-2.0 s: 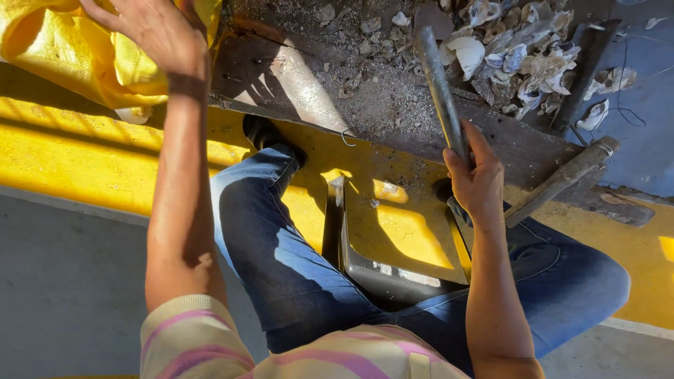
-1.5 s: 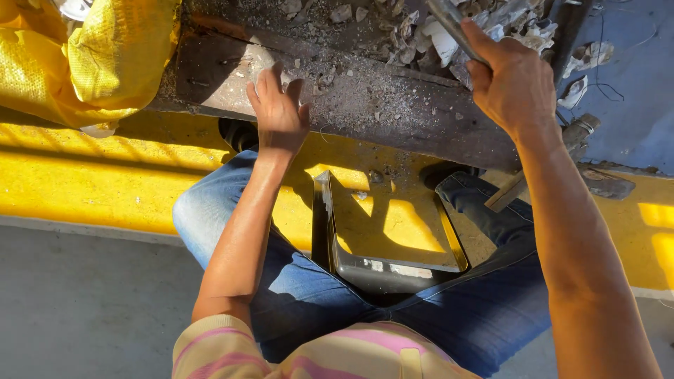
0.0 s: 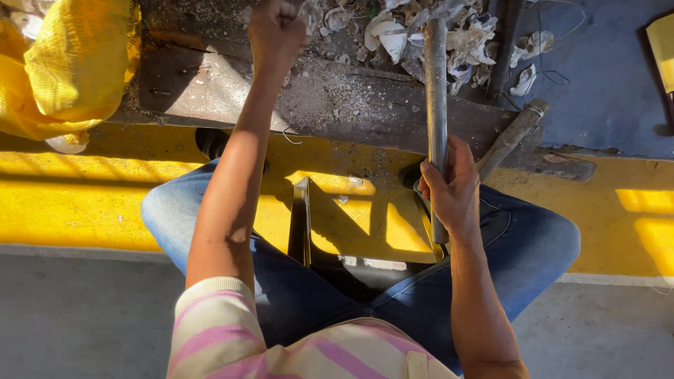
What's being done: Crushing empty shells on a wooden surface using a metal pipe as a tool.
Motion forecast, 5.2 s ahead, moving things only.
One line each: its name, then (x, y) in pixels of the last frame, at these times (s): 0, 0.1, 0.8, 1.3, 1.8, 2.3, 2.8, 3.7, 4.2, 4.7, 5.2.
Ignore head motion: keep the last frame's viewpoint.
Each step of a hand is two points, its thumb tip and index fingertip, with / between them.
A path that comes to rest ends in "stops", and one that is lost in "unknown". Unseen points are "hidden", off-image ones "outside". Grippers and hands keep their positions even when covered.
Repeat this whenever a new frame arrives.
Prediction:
silver metal pipe with spike: (437, 126) (415, 137) (328, 154) (331, 151) (327, 152) (332, 154) (344, 163) (340, 162) (340, 150) (385, 136) (455, 157)
small round grey shell: (307, 13) (288, 69) (284, 89) (284, 84) (281, 99) (285, 98) (289, 91) (285, 89) (284, 85) (293, 76) (196, 18)
left hand: (304, 15)/(301, 16) (288, 64)/(283, 62) (279, 89)/(283, 86) (273, 83)/(279, 80) (277, 89)/(277, 105) (285, 88)/(282, 102) (282, 89)/(284, 96) (277, 84)/(280, 93) (278, 84)/(280, 92) (290, 80)/(286, 82) (186, 47)/(178, 27)
right hand: (425, 163)/(438, 138) (407, 173)/(418, 144) (337, 189)/(342, 158) (341, 188)/(347, 155) (338, 184)/(343, 151) (335, 192)/(343, 165) (338, 176)/(347, 144) (327, 176)/(338, 146) (341, 176)/(349, 143) (381, 175)/(402, 143) (436, 174)/(453, 139)

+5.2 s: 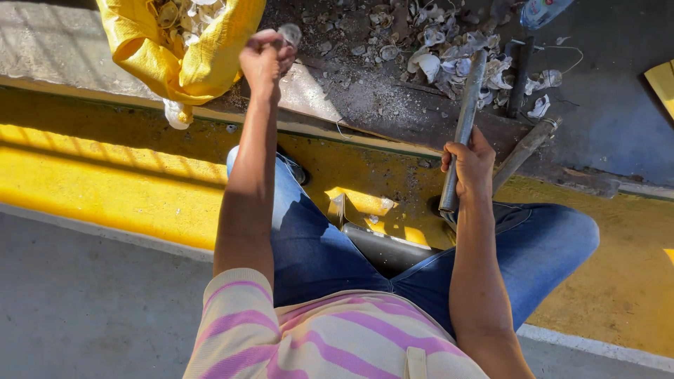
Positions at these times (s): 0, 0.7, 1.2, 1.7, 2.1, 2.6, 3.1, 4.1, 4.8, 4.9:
silver metal pipe with spike: (463, 132) (445, 110) (506, 137) (516, 117) (463, 120) (477, 83) (512, 99) (403, 128) (368, 120) (363, 127)
small white oyster shell: hidden hidden hidden hidden hidden hidden (404, 42) (346, 86) (347, 105) (347, 103)
left hand: (279, 51)/(277, 40) (255, 135)/(260, 124) (256, 133)/(260, 125) (255, 135)/(261, 123) (257, 133)/(262, 120) (362, 83)/(368, 84) (401, 60)/(403, 59) (347, 101)/(348, 99) (340, 108)/(340, 115) (340, 108)/(338, 114)
right hand: (449, 144)/(462, 121) (441, 123)/(464, 106) (506, 131)/(501, 127) (509, 114)/(513, 100) (464, 113)/(457, 107) (473, 94)/(485, 70) (502, 111)/(522, 87) (401, 155)/(409, 142) (374, 148)/(378, 118) (372, 148)/(375, 118)

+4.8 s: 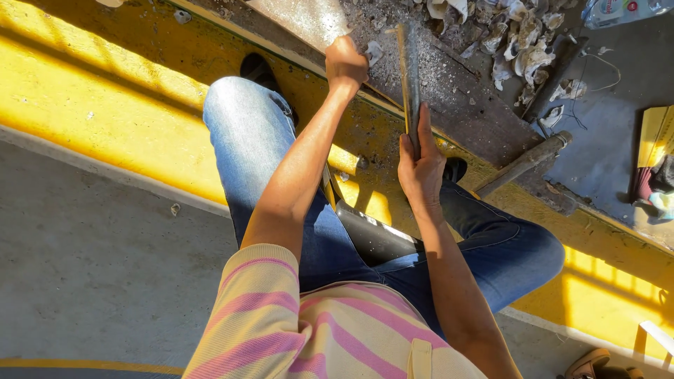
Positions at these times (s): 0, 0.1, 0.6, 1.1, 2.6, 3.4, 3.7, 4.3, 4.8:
silver metal pipe with spike: (411, 100) (401, 106) (400, 108) (403, 105) (451, 99) (402, 122) (404, 99) (440, 108) (431, 104)
small white oyster shell: (373, 52) (373, 49) (371, 54) (373, 53) (377, 54) (379, 43) (375, 44) (379, 40) (382, 41)
left hand: (363, 52)/(359, 61) (362, 52)/(357, 59) (361, 53)/(356, 56) (359, 55)/(355, 62) (366, 57)/(366, 60) (371, 49)/(368, 51) (366, 46)/(366, 50) (369, 39)/(367, 39) (369, 42)/(371, 42)
right hand: (403, 136)/(425, 103) (401, 135)/(422, 102) (395, 140)/(415, 107) (404, 137)/(427, 111) (418, 139)/(453, 115) (390, 131)/(420, 101) (400, 133)/(418, 101) (420, 129)/(451, 100) (417, 133)/(444, 104)

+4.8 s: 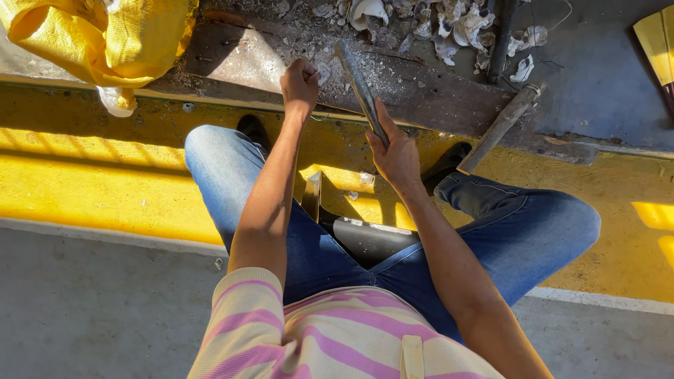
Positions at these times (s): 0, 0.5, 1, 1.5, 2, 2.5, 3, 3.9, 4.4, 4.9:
silver metal pipe with spike: (369, 105) (356, 108) (370, 127) (351, 107) (347, 85) (341, 101) (354, 92) (424, 94) (358, 121) (360, 114)
small white oyster shell: (322, 72) (326, 69) (328, 67) (324, 73) (317, 68) (317, 68) (315, 67) (321, 45) (327, 88) (328, 84)
left hand: (312, 77)/(313, 76) (314, 71)/(316, 74) (325, 73)/(319, 66) (313, 73)/(311, 73) (310, 71)/(306, 70) (313, 72)/(306, 72) (305, 68)/(302, 71) (311, 51)/(311, 54) (321, 91)/(316, 95) (321, 88)/(320, 92)
right hand: (368, 134)/(380, 101) (359, 144)/(362, 110) (365, 137)/(377, 100) (359, 138)/(365, 103) (355, 124)/(361, 89) (355, 125)/(360, 91) (361, 126)/(367, 93) (423, 133)/(449, 93) (369, 148)/(373, 117) (368, 142)/(372, 111)

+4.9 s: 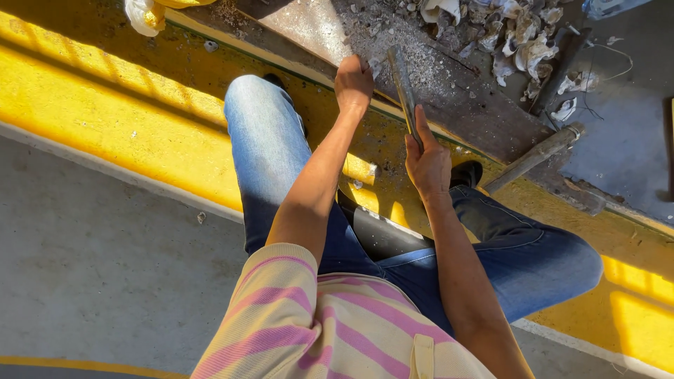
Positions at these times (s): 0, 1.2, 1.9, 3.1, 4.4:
silver metal pipe with spike: (408, 107) (423, 93) (410, 133) (486, 147) (669, 178)
small white oyster shell: (375, 68) (375, 72) (374, 76) (377, 31) hidden
short dark pipe: (559, 72) (559, 72) (559, 72) (559, 72) (533, 72)
left hand: (367, 71)/(364, 74) (366, 73)/(362, 76) (369, 69)/(365, 70) (363, 34)/(364, 25) (527, 107)/(512, 100)
right hand: (406, 137)/(420, 108) (412, 135)/(431, 105) (397, 144)/(416, 112) (466, 160)/(506, 131) (672, 166)/outside

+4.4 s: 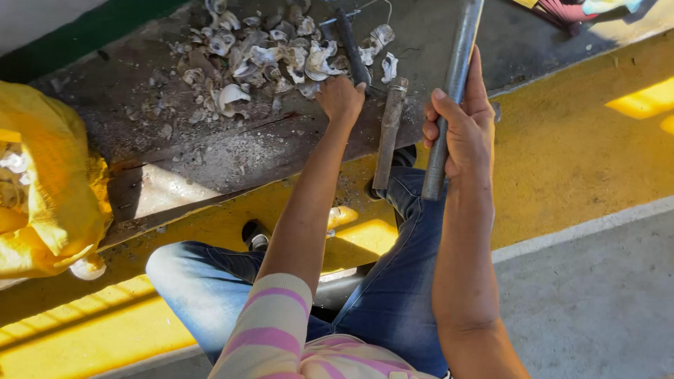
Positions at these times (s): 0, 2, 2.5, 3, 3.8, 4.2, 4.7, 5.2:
silver metal pipe with spike: (453, 95) (444, 93) (438, 92) (420, 98) (266, 172) (268, 177) (253, 168) (296, 163)
left hand: (364, 85)/(350, 90) (314, 65)/(308, 53) unknown
right hand: (434, 93)/(474, 45) (424, 79)/(462, 32) (420, 80)/(455, 34) (397, 91)/(432, 43) (285, 198)/(279, 167) (280, 195)/(272, 167) (276, 198)/(264, 172) (299, 180)/(297, 148)

